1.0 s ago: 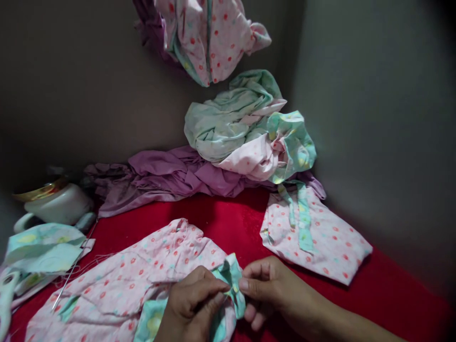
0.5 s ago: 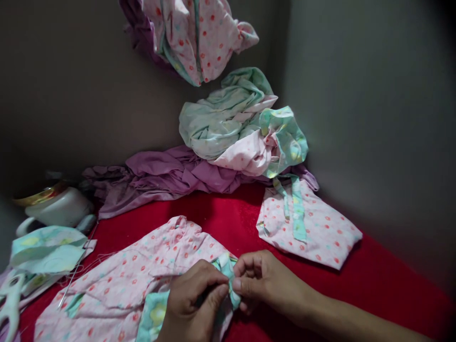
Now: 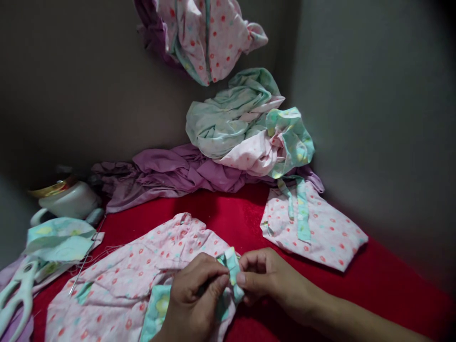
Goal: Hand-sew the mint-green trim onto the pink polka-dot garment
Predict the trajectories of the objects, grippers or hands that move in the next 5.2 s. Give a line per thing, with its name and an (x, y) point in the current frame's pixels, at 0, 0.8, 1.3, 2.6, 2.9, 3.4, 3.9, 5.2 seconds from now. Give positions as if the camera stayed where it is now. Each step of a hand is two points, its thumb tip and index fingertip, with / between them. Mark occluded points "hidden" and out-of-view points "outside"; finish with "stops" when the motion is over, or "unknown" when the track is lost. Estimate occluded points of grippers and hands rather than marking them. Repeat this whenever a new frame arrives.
pink polka-dot garment with mint-green trim: (151, 279) (143, 291) (143, 291) (146, 285) (145, 282) (147, 278) (148, 274) (146, 274)
left hand: (224, 277)/(231, 286) (223, 284)/(233, 295) (224, 284)/(234, 296) (229, 281)/(237, 292) (231, 283)/(241, 298) (232, 283)/(236, 301) (226, 277)/(228, 293) (236, 286)/(238, 297)
right hand: (234, 282)/(238, 281) (234, 272)/(236, 279) (234, 271)/(234, 278) (232, 270)/(235, 277) (231, 272)/(236, 278) (225, 282)/(234, 282) (230, 270)/(235, 274) (228, 290)/(237, 285)

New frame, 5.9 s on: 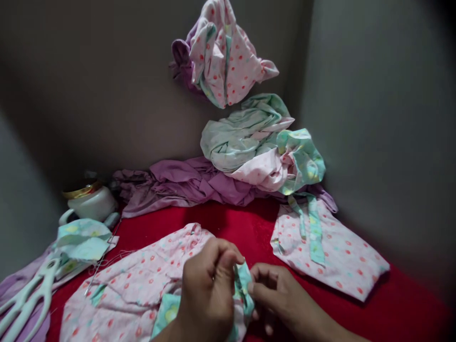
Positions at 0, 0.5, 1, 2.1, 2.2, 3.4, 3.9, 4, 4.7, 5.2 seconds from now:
pink polka-dot garment with mint-green trim: (160, 287) (168, 283) (164, 283) (163, 286) (162, 286) (160, 287) (162, 290) (160, 286) (162, 287) (166, 280)
sewing needle with white thread: hidden (165, 232) hidden hidden hidden (122, 209) (126, 211) (126, 212) (131, 215) (235, 300)
left hand: (230, 254)/(237, 271) (151, 222)/(149, 217) (162, 219)/(158, 211) unknown
right hand: (243, 289)/(247, 291) (248, 294)/(256, 290) (248, 294)/(254, 292) (244, 292)/(254, 297) (244, 292)/(255, 297) (241, 293)/(252, 298) (244, 295)/(253, 298) (243, 295)/(252, 298) (244, 299)/(252, 300) (249, 302)/(254, 305)

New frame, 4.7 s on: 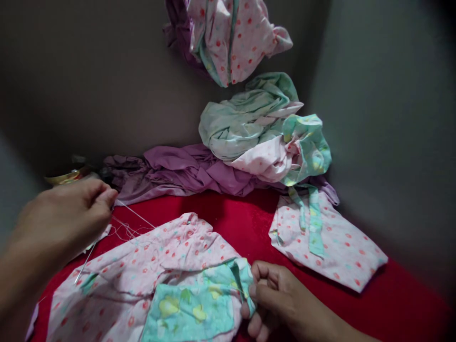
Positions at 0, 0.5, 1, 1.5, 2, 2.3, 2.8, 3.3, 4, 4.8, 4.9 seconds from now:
pink polka-dot garment with mint-green trim: (155, 278) (159, 271) (160, 271) (163, 268) (163, 268) (163, 268) (164, 266) (164, 267) (163, 267) (155, 275) (156, 277)
sewing needle with white thread: (121, 203) (232, 292) (240, 297) (239, 295) (239, 294) (239, 296) (239, 296) (238, 295) (238, 292) hidden hidden
left hand: (113, 192)/(105, 210) (234, 291)/(234, 306) (234, 299)/(243, 311) (235, 297)/(240, 313) (235, 295)/(241, 309) (234, 295)/(239, 310) (234, 296)/(239, 307) (235, 297)/(240, 315) (234, 286)/(232, 303) (239, 297)/(244, 303) (237, 300)/(242, 309)
right hand: (242, 292)/(249, 290) (247, 294)/(251, 296) (248, 287)/(252, 292) (248, 285)/(251, 288) (249, 281)/(250, 287) (247, 286)/(249, 289) (250, 287)/(249, 290) (249, 288)/(248, 293) (246, 288)/(248, 290) (237, 295)/(245, 295) (237, 302)/(243, 300)

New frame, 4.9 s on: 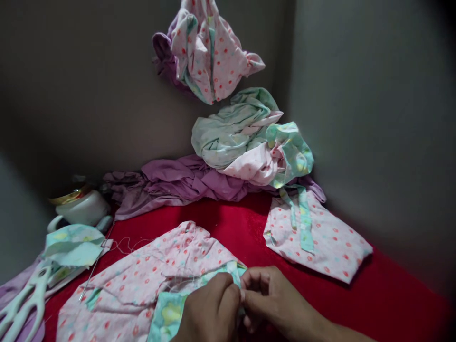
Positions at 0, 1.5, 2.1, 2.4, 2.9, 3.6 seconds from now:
sewing needle with white thread: hidden (183, 257) (196, 250) (167, 237) (124, 219) hidden
left hand: (233, 299)/(238, 309) (177, 256)/(174, 266) (196, 250)/(193, 262) unknown
right hand: (233, 301)/(240, 300) (238, 293)/(243, 291) (239, 297)/(243, 292) (240, 297)/(243, 290) (239, 295)/(243, 292) (237, 291)/(245, 292)

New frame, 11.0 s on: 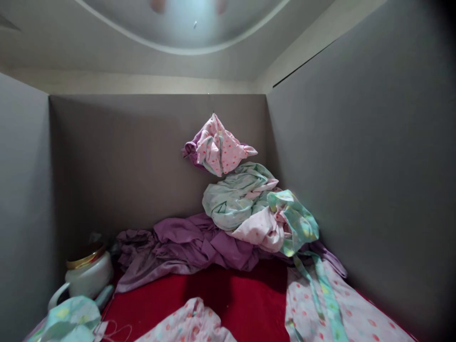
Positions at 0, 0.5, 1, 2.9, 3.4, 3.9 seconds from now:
sewing needle with white thread: hidden (112, 296) (184, 310) hidden (153, 291) hidden

